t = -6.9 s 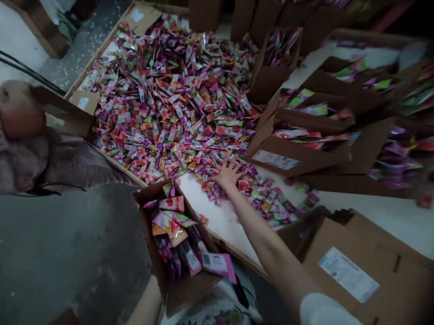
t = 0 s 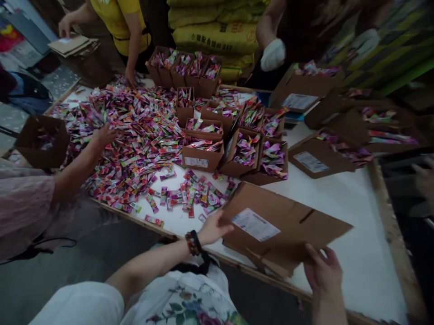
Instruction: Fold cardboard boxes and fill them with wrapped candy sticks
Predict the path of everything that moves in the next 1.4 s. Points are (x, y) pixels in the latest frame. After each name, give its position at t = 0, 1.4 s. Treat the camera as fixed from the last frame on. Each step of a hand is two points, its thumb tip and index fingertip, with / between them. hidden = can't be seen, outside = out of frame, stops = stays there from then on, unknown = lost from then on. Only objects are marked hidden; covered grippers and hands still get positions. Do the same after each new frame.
brown cardboard box with white label: (281, 226) (162, 218)
left hand: (233, 227)/(234, 214) (147, 198)/(140, 189)
right hand: (303, 243)/(315, 243) (167, 228)/(166, 206)

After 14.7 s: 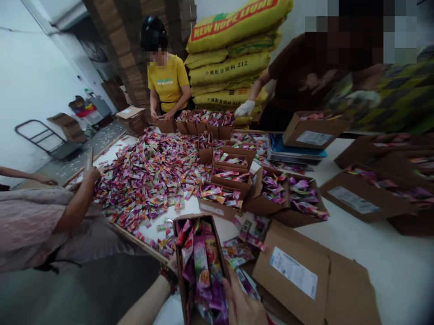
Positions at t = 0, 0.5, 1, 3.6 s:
brown cardboard box with white label: (201, 266) (199, 269) (252, 269) (292, 199)
right hand: (225, 283)/(219, 264) (218, 280)/(218, 257) (279, 295)/(266, 280) (299, 175)/(300, 174)

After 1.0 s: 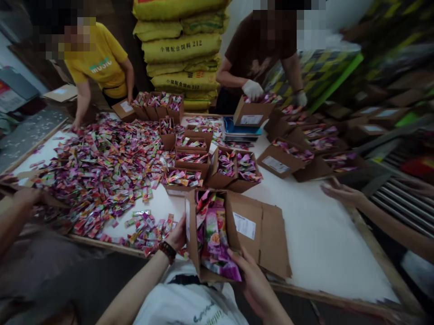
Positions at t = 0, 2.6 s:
brown cardboard box with white label: (212, 235) (240, 172)
left hand: (187, 213)/(199, 217) (221, 180)/(217, 178)
right hand: (228, 248)/(221, 239) (244, 152)/(244, 151)

